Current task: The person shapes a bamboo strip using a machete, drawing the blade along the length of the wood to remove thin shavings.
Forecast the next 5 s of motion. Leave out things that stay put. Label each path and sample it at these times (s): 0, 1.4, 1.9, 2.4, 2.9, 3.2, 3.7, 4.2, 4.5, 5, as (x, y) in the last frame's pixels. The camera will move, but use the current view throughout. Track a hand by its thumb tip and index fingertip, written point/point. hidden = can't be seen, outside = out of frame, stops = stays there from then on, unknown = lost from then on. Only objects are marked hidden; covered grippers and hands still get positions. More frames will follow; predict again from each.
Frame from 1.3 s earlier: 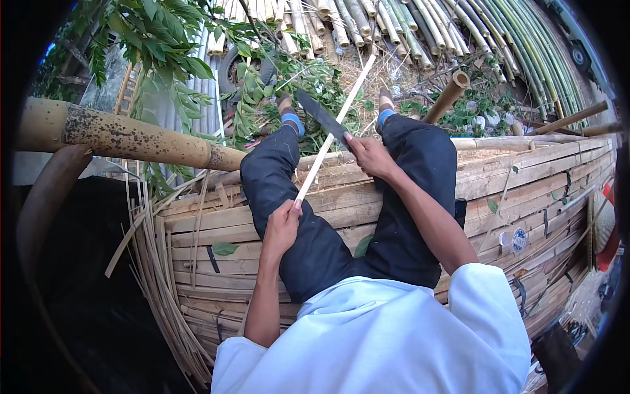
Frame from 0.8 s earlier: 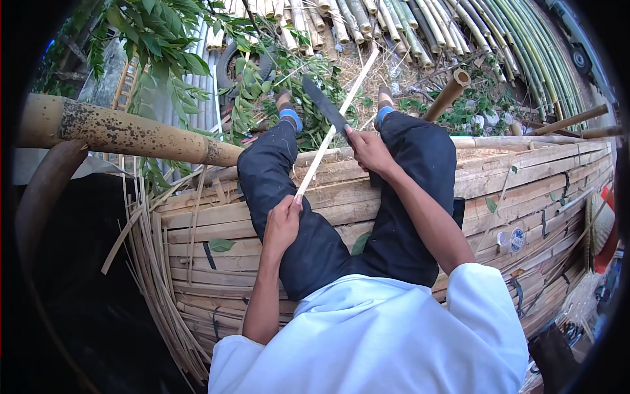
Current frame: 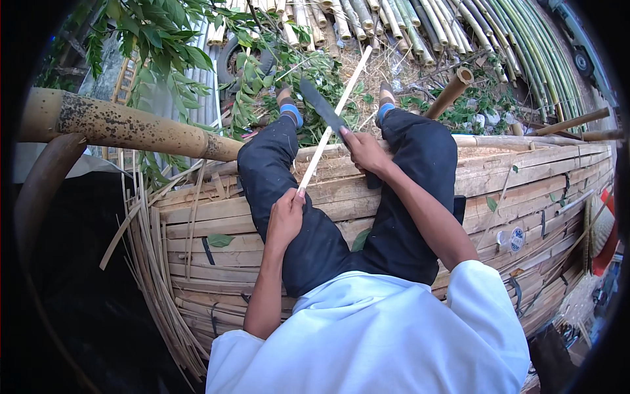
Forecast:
thin pale bamboo strip: (324, 142) (322, 139) (323, 138) (327, 140) (330, 142) (331, 138) (320, 145) (324, 146) (316, 156) (313, 169)
machete with dark handle: (334, 120) (335, 122) (343, 115) (352, 109) (363, 102) (334, 130) (346, 120) (326, 148) (333, 132) (310, 161)
left hand: (300, 192)/(300, 203) (298, 188)/(298, 203) (300, 189)/(301, 202) (301, 188)/(301, 206) (299, 194)/(299, 212) (295, 201)/(296, 222) (288, 227)/(290, 250) (296, 224)/(296, 244) (293, 234)/(296, 255) (291, 250)/(295, 270)
right hand: (353, 120)/(352, 145) (344, 127)/(349, 151) (349, 123)/(356, 145) (350, 119)/(355, 137) (359, 115)/(355, 124) (349, 140)/(352, 131) (362, 129)/(367, 127) (352, 144)/(353, 142) (360, 131)/(363, 133) (337, 163)/(341, 157)

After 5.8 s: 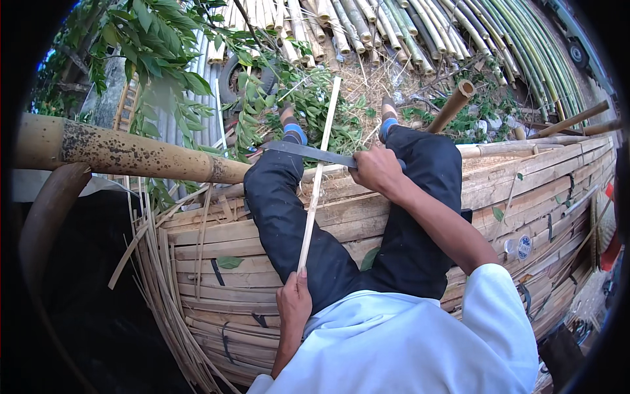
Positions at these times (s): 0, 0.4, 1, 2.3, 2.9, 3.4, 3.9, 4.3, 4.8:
thin pale bamboo strip: (317, 183) (323, 181) (323, 190) (322, 192) (329, 204) (310, 202) (320, 198) (314, 200) (310, 208)
machete with dark handle: (332, 158) (325, 181) (329, 178) (355, 136) (364, 122) (319, 174) (319, 189) (330, 165) (335, 150)
left hand: (304, 268)/(304, 281) (302, 263)/(301, 274) (303, 273)/(303, 284) (305, 280)/(306, 292) (306, 277)/(308, 291) (309, 246)/(310, 257) (314, 251)/(309, 258) (310, 253)/(306, 261) (307, 263)/(303, 272)
right hand: (356, 166)/(362, 165) (354, 175)/(358, 175) (356, 174)/(361, 173) (359, 143)/(368, 145) (342, 146)/(352, 153) (331, 194)/(342, 185) (344, 189)/(349, 180) (355, 167)/(358, 166) (361, 155)/(363, 157)

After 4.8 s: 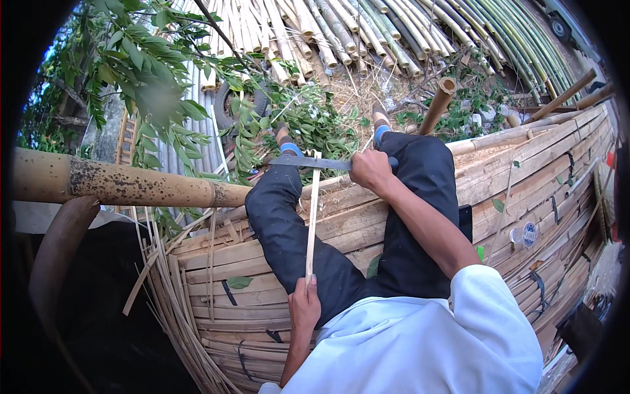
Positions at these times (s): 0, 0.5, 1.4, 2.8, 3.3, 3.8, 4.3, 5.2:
machete with dark handle: (331, 164) (322, 183) (342, 144) (328, 123) (352, 123) (331, 180) (307, 234) (312, 174)
left hand: (313, 275)/(311, 285) (314, 274)/(312, 285) (309, 272)/(315, 284) (314, 270)/(318, 283) (315, 271)/(318, 284) (306, 267)/(310, 285) (297, 265)/(301, 288) (310, 263)/(319, 278)
right hand: (356, 166)/(359, 167) (346, 175)/(351, 173) (323, 163)/(326, 165) (326, 152)/(340, 159) (332, 136)/(336, 146) (319, 195)/(331, 189) (317, 243)/(334, 223) (314, 210)/(324, 215)

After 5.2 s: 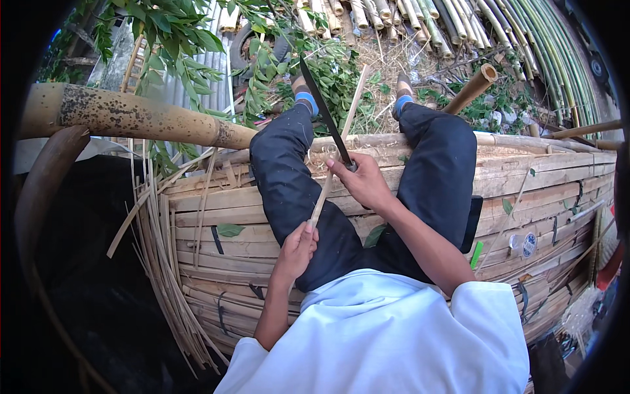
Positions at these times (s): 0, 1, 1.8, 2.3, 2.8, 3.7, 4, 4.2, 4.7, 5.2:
thin pale bamboo strip: (329, 179) (331, 167) (329, 179) (325, 171) (317, 168) (351, 161) (342, 149) (341, 147) (347, 149) (352, 148)
machete with dark handle: (331, 126) (330, 177) (358, 129) (342, 149) (388, 99) (380, 98) (376, 96) (354, 116) (367, 107) (376, 105)
left hand: (310, 220)/(317, 238) (321, 215)/(319, 221) (310, 233)/(309, 244) (314, 236)/(312, 247) (309, 204)/(317, 218) (329, 223)/(333, 232) (315, 216)/(320, 234) (315, 209)/(319, 229) (321, 202)/(322, 222) (326, 201)/(327, 222)
right hand: (326, 164)/(335, 172) (361, 178)/(367, 174) (382, 135)/(389, 135) (377, 133)/(386, 131) (373, 112)/(377, 117) (366, 114)/(370, 127) (384, 109)/(382, 130) (372, 125)/(379, 140) stops

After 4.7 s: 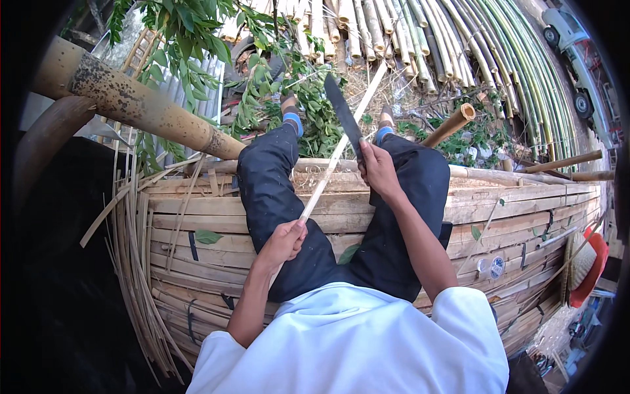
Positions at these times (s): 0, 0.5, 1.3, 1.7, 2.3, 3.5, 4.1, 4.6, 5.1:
thin pale bamboo strip: (330, 169) (334, 169) (333, 172) (328, 174) (338, 169) (336, 160) (359, 149) (454, 72) hidden
machete with dark handle: (352, 133) (361, 132) (343, 142) (341, 141) (365, 134) (341, 142) (382, 137) (487, 125) (536, 191)
left hand: (301, 216)/(300, 236) (306, 216)/(305, 236) (309, 214)/(308, 234) (305, 213)/(302, 232) (309, 217)/(303, 230) (313, 207)/(306, 215) (311, 206)/(304, 208) (360, 109)/(337, 102) unknown
right hand: (357, 144)/(356, 165) (356, 147)/(356, 165) (352, 152)/(353, 172) (347, 154)/(347, 173) (363, 144)/(361, 166) (354, 150)/(353, 167) (364, 140)/(364, 155) (464, 127)/(445, 117) (523, 185)/(503, 178)

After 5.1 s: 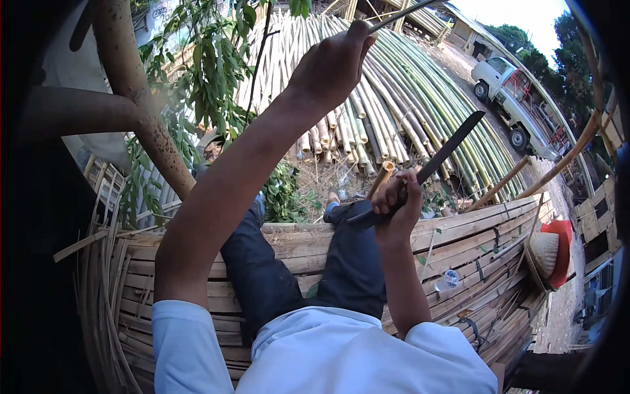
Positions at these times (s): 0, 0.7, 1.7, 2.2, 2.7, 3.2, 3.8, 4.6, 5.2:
thin pale bamboo strip: (389, 20) (248, 77) (306, 192) (312, 180) (292, 194) (299, 198) (296, 207) (287, 211) (279, 214)
machete with dark handle: (423, 173) (332, 175) (320, 173) (331, 155) (281, 235) (285, 243) (288, 242) (285, 224) (290, 223)
left hand: (372, 40)/(362, 36) (285, 117)/(282, 123) (316, 274)/(311, 263) (262, 271)/(262, 283) (275, 251)/(278, 262) (284, 253)/(288, 261) (283, 255)/(287, 265) unknown
right hand: (413, 173)/(399, 175) (317, 182)/(318, 180) (305, 184)/(308, 176) (319, 165)/(321, 157) (300, 242)/(296, 225) (304, 246)/(307, 235) (305, 241)/(315, 234) (299, 240)/(311, 231) (308, 217)/(320, 208)

